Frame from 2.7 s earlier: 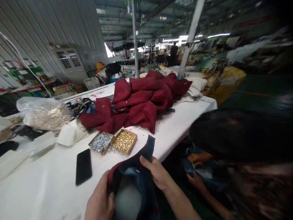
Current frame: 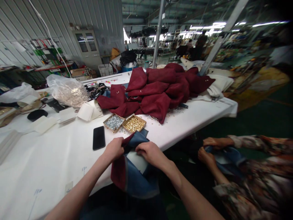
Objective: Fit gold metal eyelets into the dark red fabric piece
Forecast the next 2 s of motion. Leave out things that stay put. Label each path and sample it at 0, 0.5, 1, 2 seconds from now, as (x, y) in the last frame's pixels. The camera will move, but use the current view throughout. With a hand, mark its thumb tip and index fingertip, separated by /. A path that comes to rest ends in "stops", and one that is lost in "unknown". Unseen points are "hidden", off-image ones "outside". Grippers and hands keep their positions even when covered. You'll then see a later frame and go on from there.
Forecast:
left hand: (122, 148)/(124, 145) (133, 159)/(128, 148) (134, 154)/(130, 146) (134, 154)/(132, 148)
right hand: (141, 151)/(135, 153) (140, 151)/(137, 151) (140, 143)/(138, 144) (140, 147)/(138, 151)

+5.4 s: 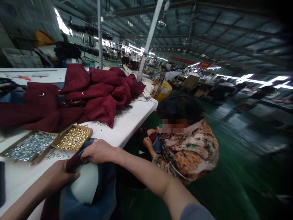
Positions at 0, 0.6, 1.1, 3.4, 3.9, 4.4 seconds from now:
dark red fabric piece with blue lining: (82, 183) (82, 198) (86, 195) (93, 170) (91, 173) (69, 206)
right hand: (85, 159)/(85, 161) (80, 161)/(83, 163) (82, 164)/(79, 165) (91, 171)/(87, 167) (85, 178)/(84, 172) (84, 177)/(83, 177)

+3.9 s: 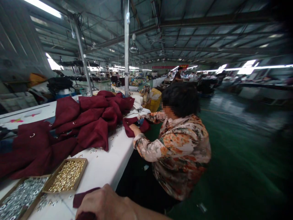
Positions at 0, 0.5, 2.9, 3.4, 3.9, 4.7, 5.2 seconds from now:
dark red fabric piece with blue lining: (86, 214) outside outside outside outside outside outside
small gold metal eyelet: hidden hidden hidden (51, 167) (25, 183) outside hidden
right hand: outside/(78, 215) outside outside outside outside outside outside

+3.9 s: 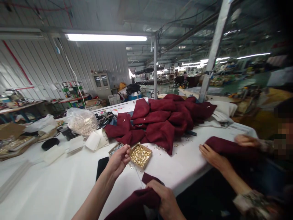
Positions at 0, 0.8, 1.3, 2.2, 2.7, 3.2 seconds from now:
dark red fabric piece with blue lining: (136, 204) (134, 208) (135, 219) outside outside outside
small gold metal eyelet: (130, 147) (97, 147) hidden hidden (146, 209) (148, 210)
left hand: (127, 144)/(127, 146) (98, 146)/(100, 147) (118, 176)/(118, 169) (145, 206)/(152, 203) (144, 208)/(151, 208) outside
right hand: (148, 195)/(147, 195) (148, 196)/(146, 195) (150, 199)/(144, 197) (154, 211)/(149, 209) (155, 212)/(150, 209) (157, 216)/(150, 214)

